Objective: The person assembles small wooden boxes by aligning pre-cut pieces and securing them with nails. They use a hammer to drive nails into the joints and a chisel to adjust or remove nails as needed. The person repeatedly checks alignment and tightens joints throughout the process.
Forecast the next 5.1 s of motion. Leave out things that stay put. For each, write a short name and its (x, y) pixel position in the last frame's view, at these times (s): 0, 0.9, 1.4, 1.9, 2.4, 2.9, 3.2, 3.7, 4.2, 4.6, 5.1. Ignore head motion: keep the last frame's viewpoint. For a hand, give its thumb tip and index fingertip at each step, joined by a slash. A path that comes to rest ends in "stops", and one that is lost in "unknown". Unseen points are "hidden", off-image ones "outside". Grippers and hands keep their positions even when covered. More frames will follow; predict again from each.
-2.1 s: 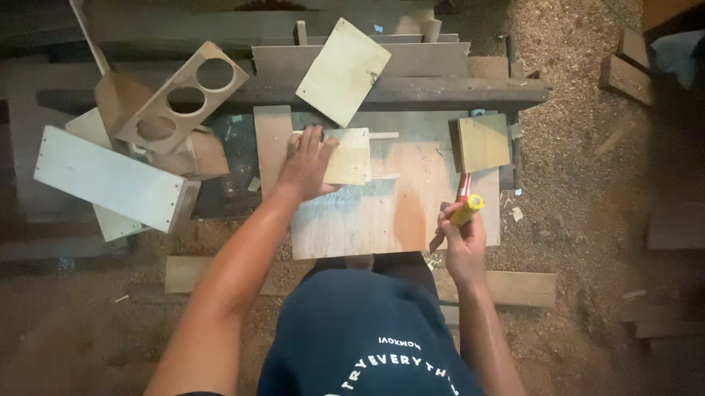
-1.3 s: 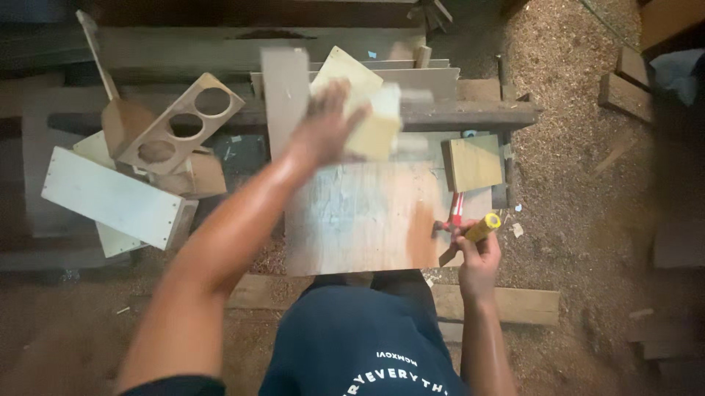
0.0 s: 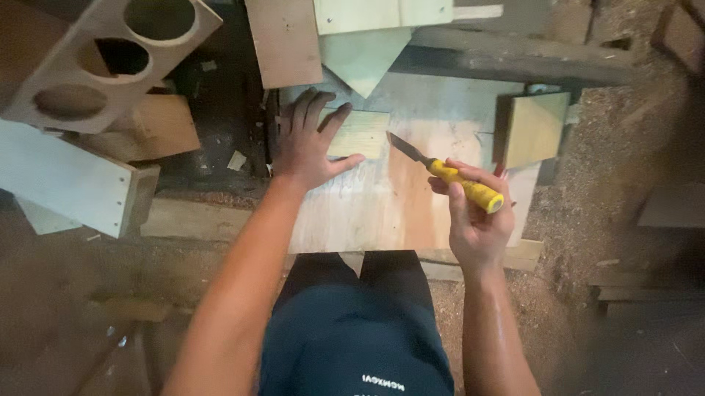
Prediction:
yellow-handled chisel: (449, 175) (460, 160) (451, 173) (442, 176) (440, 162) (462, 122) (459, 118) (474, 127) (489, 124) (483, 123) (481, 117)
small pale rectangular wood piece: (350, 134) (370, 124) (370, 124) (370, 124) (370, 124) (370, 124) (370, 124) (383, 123) (388, 122) (383, 126) (382, 128)
left hand: (360, 161)/(347, 109) (372, 166)/(360, 113) (371, 166)/(358, 115) (371, 164)/(356, 114) (369, 161)/(355, 111) (370, 158)/(354, 108) (370, 155)/(354, 100) (398, 126)/(400, 97) (406, 126)/(412, 97) (404, 131)/(405, 101) (404, 129)/(413, 98)
right hand: (454, 186)/(464, 170) (469, 171)/(489, 166) (453, 190)/(479, 184) (442, 198)/(465, 193) (429, 174)/(450, 161) (454, 128)/(471, 111) (443, 130)/(461, 116) (444, 141)/(471, 123) (464, 143)/(488, 125) (470, 140)/(492, 120) (464, 133)/(485, 113)

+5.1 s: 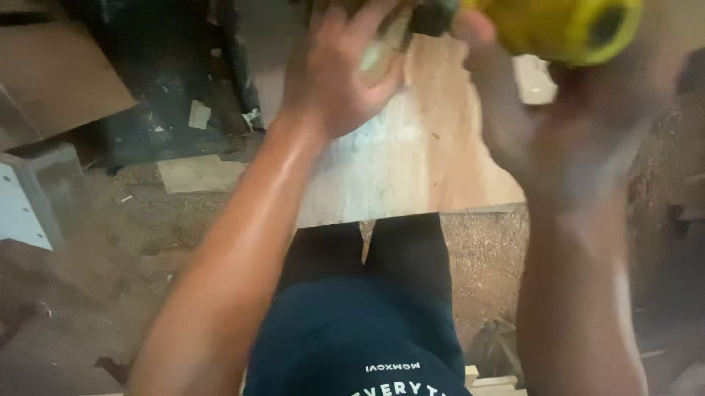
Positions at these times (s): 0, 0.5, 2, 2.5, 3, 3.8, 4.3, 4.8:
yellow-handled chisel: (523, 20) (461, 79) (422, 87) (418, 63) (417, 96) (398, 86) (399, 107) (407, 71)
red claw hammer: (577, 112) (577, 112) (577, 112) (577, 112) (553, 117) (644, 303) (621, 245) (537, 227)
small pale rectangular wood piece: (374, 55) (342, 57) stops
square tan wood panel: (646, 22) (646, 22) (646, 22) (646, 22) (646, 22) outside outside outside
left hand: (397, 57)/outside (436, 102)/(431, 67) (445, 121)/(459, 57) (441, 99)/(437, 65) (442, 121)/(427, 91) (424, 110)/(412, 69) (422, 125)/(422, 77) (436, 96)/(417, 60)
right hand: (489, 58)/(530, 11) (431, 92)/(446, 72) (404, 88)/(416, 69) (412, 125)/(456, 74) (532, 138)/(559, 125) (531, 269)/(548, 273) (587, 253)/(641, 220) (503, 288)/(488, 285)

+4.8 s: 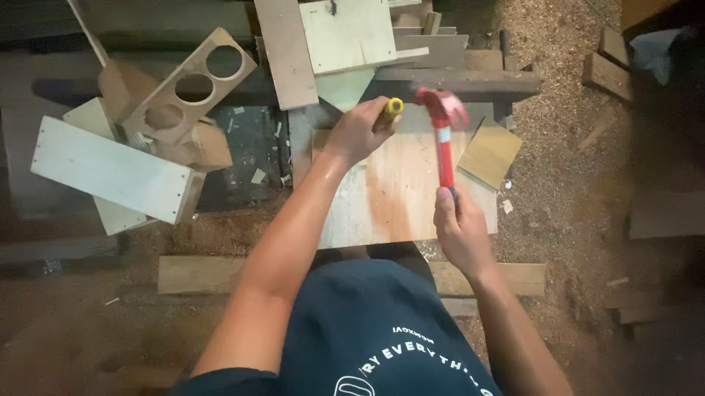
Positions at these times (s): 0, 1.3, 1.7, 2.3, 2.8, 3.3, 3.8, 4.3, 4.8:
red claw hammer: (444, 148) (463, 137) (441, 152) (455, 145) (452, 152) (506, 162) (427, 150) (444, 149) (460, 143)
left hand: (399, 121)/(391, 110) (397, 132)/(393, 116) (395, 128)/(382, 126) (393, 128)/(389, 119) (392, 131)/(387, 122) (392, 131)/(392, 116) (391, 128)/(387, 122) (390, 133)/(391, 116) (393, 127)/(388, 120)
right hand: (442, 189)/(438, 208) (456, 186)/(449, 204) (441, 195)/(443, 212) (455, 195)/(451, 211) (447, 206)/(443, 221) (471, 204)/(462, 209) (430, 193)/(431, 201) (445, 197)/(445, 211) (455, 199)/(453, 201)

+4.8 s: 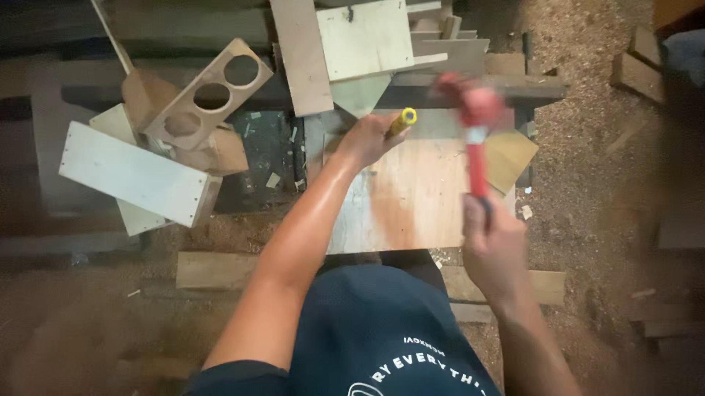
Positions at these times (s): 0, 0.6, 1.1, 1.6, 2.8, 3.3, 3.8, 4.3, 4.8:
yellow-handled chisel: (400, 123) (397, 129) (397, 123) (387, 117) (366, 106) (399, 111) (382, 98) (364, 129) (367, 129)
red claw hammer: (476, 148) (439, 160) (459, 155) (492, 166) (499, 182) (498, 151) (482, 150) (478, 183) (464, 187)
left hand: (407, 131)/(403, 123) (409, 135)/(408, 124) (408, 133)/(403, 125) (400, 129)/(385, 125) (385, 109)/(382, 115) (409, 119)/(397, 118) (399, 108)/(395, 116) (389, 118)/(386, 125) (391, 120)/(389, 127)
right hand: (471, 205)/(468, 206) (442, 203)/(447, 210) (457, 198)/(461, 213) (480, 209)/(472, 237) (485, 218)/(476, 239) (487, 193)/(476, 218) (478, 192)/(470, 217) (470, 211)/(459, 230) (458, 212)/(450, 228)

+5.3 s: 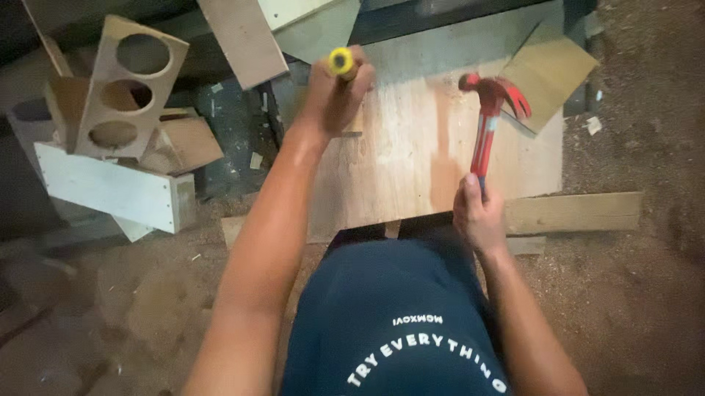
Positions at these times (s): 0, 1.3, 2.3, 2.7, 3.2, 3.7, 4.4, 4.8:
yellow-handled chisel: (344, 68) (377, 60) (333, 50) (322, 68) (326, 68) (359, 74) (367, 70) (317, 67)
red claw hammer: (487, 130) (445, 109) (481, 103) (496, 109) (487, 108) (483, 117) (426, 120) (463, 133)
left hand: (369, 67)/(366, 79) (389, 68)/(375, 75) (354, 57)/(357, 73) (343, 64)/(350, 79) (351, 70)/(351, 80) (374, 77)/(363, 83) (378, 77)/(368, 83) (343, 61)/(348, 75)
right hand: (470, 175)/(463, 200) (440, 183)/(453, 179) (462, 186)/(462, 207) (478, 182)/(475, 214) (473, 182)/(470, 212) (453, 205)/(455, 208) (428, 202)/(439, 195) (451, 204)/(453, 219)

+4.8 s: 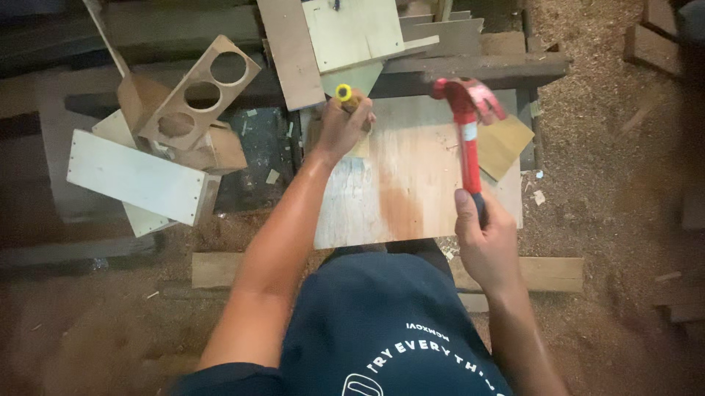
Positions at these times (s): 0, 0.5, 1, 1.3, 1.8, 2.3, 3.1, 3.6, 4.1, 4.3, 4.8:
yellow-handled chisel: (349, 101) (328, 108) (336, 114) (339, 118) (352, 120) (375, 104) (381, 104) (377, 104) (384, 108) (392, 113) (388, 106)
red claw hammer: (469, 143) (488, 146) (487, 148) (484, 148) (484, 145) (477, 126) (451, 121) (463, 118) stops
left hand: (370, 100)/(371, 110) (340, 94)/(344, 110) (353, 105)/(355, 118) (357, 110)/(358, 123) (371, 111)/(372, 123) (401, 105)/(386, 108) (398, 102)/(381, 118) (397, 101)/(378, 116) (400, 103)/(387, 117) (406, 109)/(396, 117) (400, 110)/(389, 120)
right hand: (459, 193)/(457, 210) (475, 193)/(470, 228) (476, 194)/(469, 225) (473, 195)/(469, 226) (472, 191)/(467, 218) (466, 178)/(461, 197) (450, 171)/(450, 183) (458, 168)/(457, 187) (457, 168)/(457, 184) (461, 173)/(461, 183) (451, 178)/(454, 189)

